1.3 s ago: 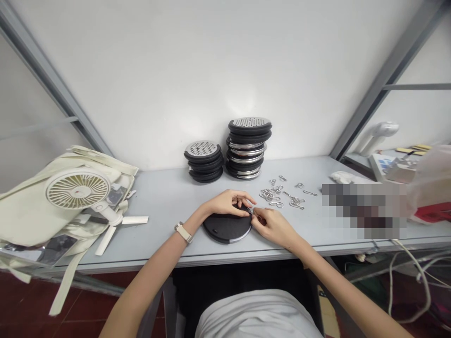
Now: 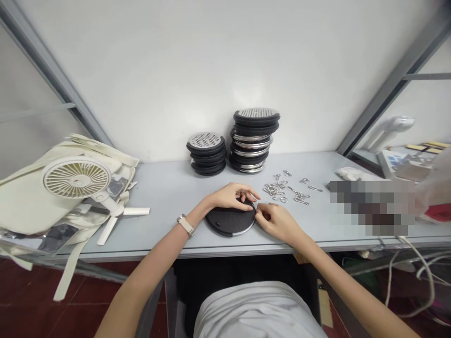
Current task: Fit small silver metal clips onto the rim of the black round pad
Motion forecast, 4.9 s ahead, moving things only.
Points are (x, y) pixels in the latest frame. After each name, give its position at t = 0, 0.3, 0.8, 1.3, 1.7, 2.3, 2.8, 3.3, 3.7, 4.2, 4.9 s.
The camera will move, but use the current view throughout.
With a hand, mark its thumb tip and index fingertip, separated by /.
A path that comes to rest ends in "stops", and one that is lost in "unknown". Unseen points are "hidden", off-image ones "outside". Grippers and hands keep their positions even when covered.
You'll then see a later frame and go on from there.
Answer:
right hand: (258, 213)/(266, 221) (257, 212)/(265, 221) (256, 210)/(263, 218) (255, 209)/(263, 218) (256, 209)/(260, 218) (257, 213)/(260, 218) (256, 211)/(260, 218) (256, 208)/(257, 217) stops

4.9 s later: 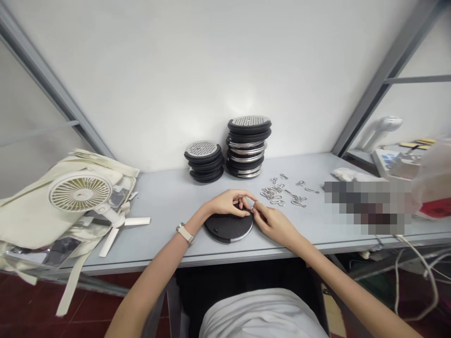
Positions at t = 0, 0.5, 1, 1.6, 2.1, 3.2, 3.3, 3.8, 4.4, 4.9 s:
left hand: (250, 216)/(259, 201) (248, 216)/(257, 196) (249, 216)/(257, 198) (248, 215)/(259, 203) (249, 216)/(257, 203) (248, 216)/(254, 208) stops
right hand: (255, 213)/(256, 218) (252, 208)/(250, 215) (252, 212)/(254, 217) (252, 211)/(255, 223) stops

